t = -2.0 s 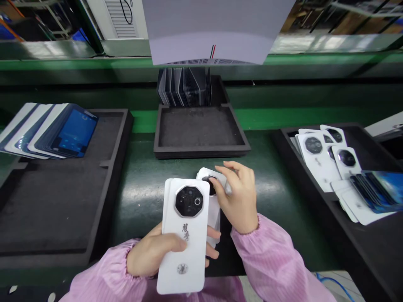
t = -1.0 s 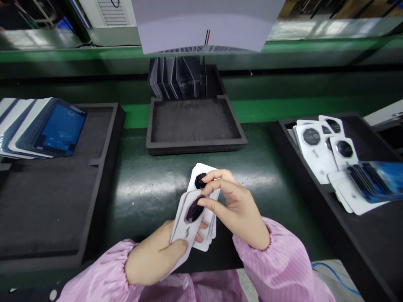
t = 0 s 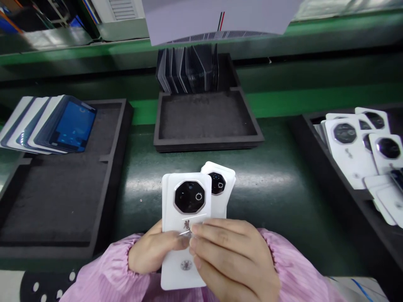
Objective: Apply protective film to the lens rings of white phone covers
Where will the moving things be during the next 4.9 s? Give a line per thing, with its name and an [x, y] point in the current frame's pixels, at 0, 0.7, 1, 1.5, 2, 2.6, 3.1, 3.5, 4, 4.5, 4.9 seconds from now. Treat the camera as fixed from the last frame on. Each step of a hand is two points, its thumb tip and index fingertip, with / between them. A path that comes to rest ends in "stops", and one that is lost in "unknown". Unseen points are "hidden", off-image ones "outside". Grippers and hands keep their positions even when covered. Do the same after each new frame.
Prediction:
white phone cover with black lens ring: [188, 230] [196, 241] [278, 177] [218, 192] stops
white phone cover with black lens ring: [165, 214] [183, 212] [177, 234] [188, 239] [191, 236] [193, 238] [194, 242] [188, 234] stops
left hand: [191, 244]/[203, 235] [201, 257]/[219, 234] [185, 242]/[212, 233] [198, 247]/[216, 241] [198, 242]/[211, 249] [203, 247]/[219, 250] [203, 247]/[219, 250] [191, 245]/[196, 236] [188, 246]/[198, 235] [189, 245]/[196, 235] [189, 247]/[192, 235]
right hand: [206, 255]/[190, 268] [215, 195]/[214, 184] [312, 159]/[312, 156] [214, 196]/[216, 189] [209, 209]/[211, 215] [211, 204]/[213, 193] [212, 207]/[217, 212] [208, 241]/[197, 250] [202, 250]/[192, 258] [212, 242]/[195, 252] [212, 243]/[199, 246]

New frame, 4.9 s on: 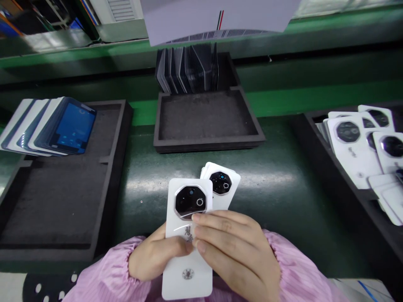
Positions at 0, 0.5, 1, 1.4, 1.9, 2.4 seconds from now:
white phone cover with black lens ring: [188, 237] [190, 238] [217, 205] [210, 207] [213, 221] hidden
stack of white phone covers: [219, 196] [219, 196] [219, 196] [206, 225] [216, 259] [225, 248]
left hand: [189, 249]/[192, 237] [192, 249]/[198, 235] [195, 220]/[198, 221] [215, 247]/[194, 200] [219, 246]/[185, 194] [215, 236]/[201, 207]
right hand: [213, 246]/[200, 249] [207, 233]/[194, 230] [227, 178]/[225, 170] [207, 179]/[209, 167] [218, 218]/[215, 199] [205, 239]/[224, 196]

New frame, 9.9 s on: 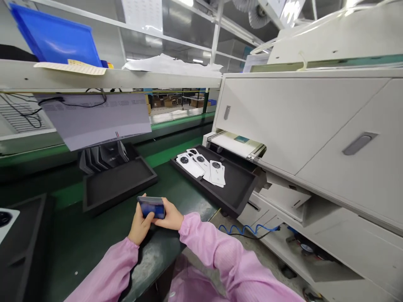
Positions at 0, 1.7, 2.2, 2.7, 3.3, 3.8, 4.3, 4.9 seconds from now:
stack of white phone covers with blue backs: [151, 207] [122, 237] [124, 246] [122, 237] [122, 235] [127, 232] [122, 232] [124, 236]
right hand: [152, 221]/[154, 202] [111, 227]/[118, 193] [119, 223]/[121, 199] [124, 228]/[118, 203] [129, 212]/[121, 205] [126, 220]/[123, 213] [127, 215]/[120, 212] [121, 255]/[136, 191]

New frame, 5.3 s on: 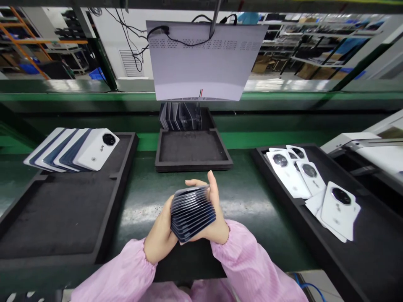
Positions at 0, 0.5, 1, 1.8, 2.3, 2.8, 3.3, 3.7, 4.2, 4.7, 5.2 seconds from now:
stack of white phone covers with blue backs: [192, 213] [198, 214] [187, 218] [188, 217] [193, 227] [199, 236] [204, 240] [197, 235] [190, 229] [194, 241] [201, 247]
white phone cover with dark lens ring: hidden hidden hidden hidden hidden hidden [215, 213] [221, 178] [222, 169] [223, 177] [232, 195]
left hand: [182, 221]/[180, 199] [188, 246]/[202, 205] [192, 241]/[206, 233] [193, 246]/[197, 233] [193, 264]/[202, 246] [191, 277]/[205, 254] [192, 285]/[207, 265] [191, 273]/[199, 258] [184, 268]/[196, 251] [181, 284]/[202, 253] [180, 293]/[205, 275]
right hand: [184, 248]/[209, 173] [218, 197]/[202, 173] [196, 191]/[191, 176] [194, 175]/[197, 172] [192, 190]/[197, 187] [211, 205]/[214, 198] [210, 211]/[215, 202] [225, 150]/[228, 151] [227, 140]/[231, 145] [225, 143]/[230, 143] [224, 167]/[227, 168]

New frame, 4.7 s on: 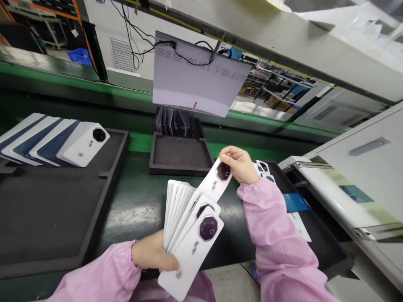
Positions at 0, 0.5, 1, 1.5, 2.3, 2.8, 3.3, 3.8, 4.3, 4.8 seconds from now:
stack of white phone covers with blue backs: [190, 237] [196, 242] [192, 238] [182, 220] [183, 195] [183, 193] [183, 195] [180, 197] [188, 203] [185, 210]
white phone cover with dark lens ring: [214, 182] [221, 198] [207, 174] [198, 158] stops
left hand: [181, 273]/[196, 247] [177, 283]/[198, 265] [179, 279]/[194, 256] [182, 253]/[191, 233] [178, 211]/[187, 202] [184, 220]/[187, 210] [184, 216]/[189, 204] [186, 225]/[187, 206] [186, 224]/[179, 185] [184, 216]/[188, 204]
right hand: [221, 155]/[223, 155] [220, 174]/[220, 175] unknown

